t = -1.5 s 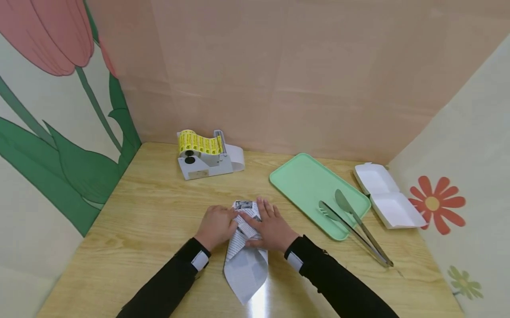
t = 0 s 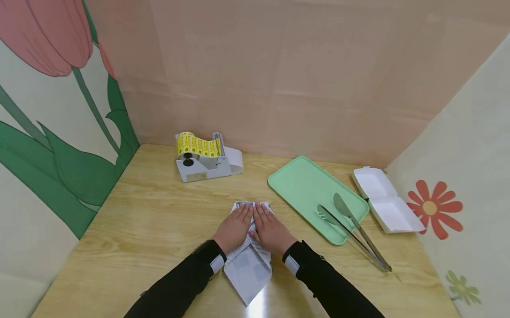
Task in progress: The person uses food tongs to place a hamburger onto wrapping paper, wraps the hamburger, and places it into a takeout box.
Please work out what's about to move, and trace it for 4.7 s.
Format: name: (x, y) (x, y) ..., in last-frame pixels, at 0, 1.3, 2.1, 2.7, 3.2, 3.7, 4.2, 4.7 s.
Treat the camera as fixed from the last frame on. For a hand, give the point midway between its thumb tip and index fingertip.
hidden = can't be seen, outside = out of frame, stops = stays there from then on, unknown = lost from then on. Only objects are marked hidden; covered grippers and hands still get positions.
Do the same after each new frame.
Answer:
right hand: (265, 220) (266, 292) (269, 288) (272, 280) (271, 259) (264, 269) (271, 243) (273, 212)

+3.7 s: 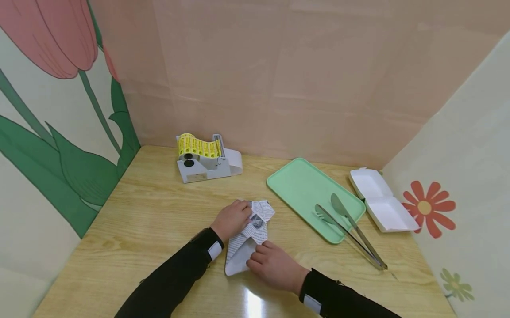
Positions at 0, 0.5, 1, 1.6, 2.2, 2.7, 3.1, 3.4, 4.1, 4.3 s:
hamburger in newsprint-pattern wrapping paper: (252, 230) (251, 228) (252, 223) (251, 220) (250, 219) (249, 218) (245, 216) (247, 217) (244, 218) (253, 220)
left hand: (264, 217) (264, 219) (263, 219) (262, 224) (255, 231) (252, 225) (247, 222) (247, 219) (250, 211) (261, 219)
right hand: (264, 266) (271, 241) (273, 211) (271, 210) (271, 209) stops

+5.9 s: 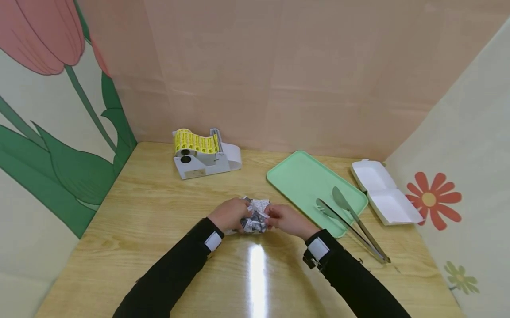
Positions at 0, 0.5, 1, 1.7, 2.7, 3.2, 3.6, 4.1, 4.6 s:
hamburger in newsprint-pattern wrapping paper: (254, 216) (256, 217) (255, 217) (254, 218) (248, 217) (250, 216) (244, 215) stops
left hand: (260, 226) (261, 226) (260, 226) (263, 226) (264, 210) (262, 213) (258, 214) stops
right hand: (279, 220) (279, 226) (275, 221) (271, 208) (263, 211) (264, 211) (264, 209) (265, 213) (270, 219)

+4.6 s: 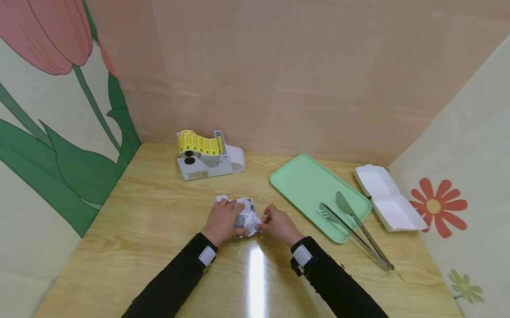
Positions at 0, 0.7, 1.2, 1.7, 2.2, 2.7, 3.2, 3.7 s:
right hand: (272, 223) (272, 225) (271, 207) (258, 179) (253, 176) (257, 174) (257, 173) unknown

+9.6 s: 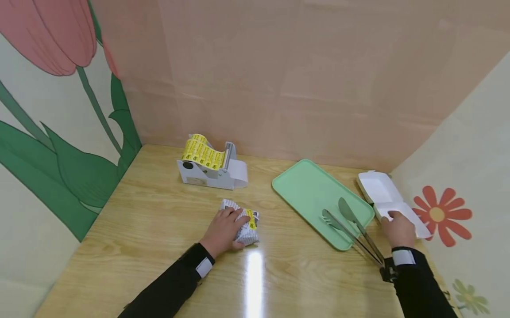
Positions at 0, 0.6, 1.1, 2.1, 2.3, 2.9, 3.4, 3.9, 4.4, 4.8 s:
hamburger in newsprint-pattern wrapping paper: (243, 223) (243, 223) (241, 222) (207, 207) stops
yellow sticker label: (252, 219) (251, 219) (249, 217) (214, 199) stops
white clamshell takeout box: (391, 204) (393, 208) (385, 198) (288, 204) (276, 215) (273, 223) (271, 225) (269, 224) (267, 231) (258, 225)
left hand: (261, 232) (260, 233) (258, 230) (230, 215) stops
right hand: (402, 219) (404, 232) (400, 222) (328, 229) (316, 240) (298, 256) (287, 218) (285, 223) (282, 227) (273, 223)

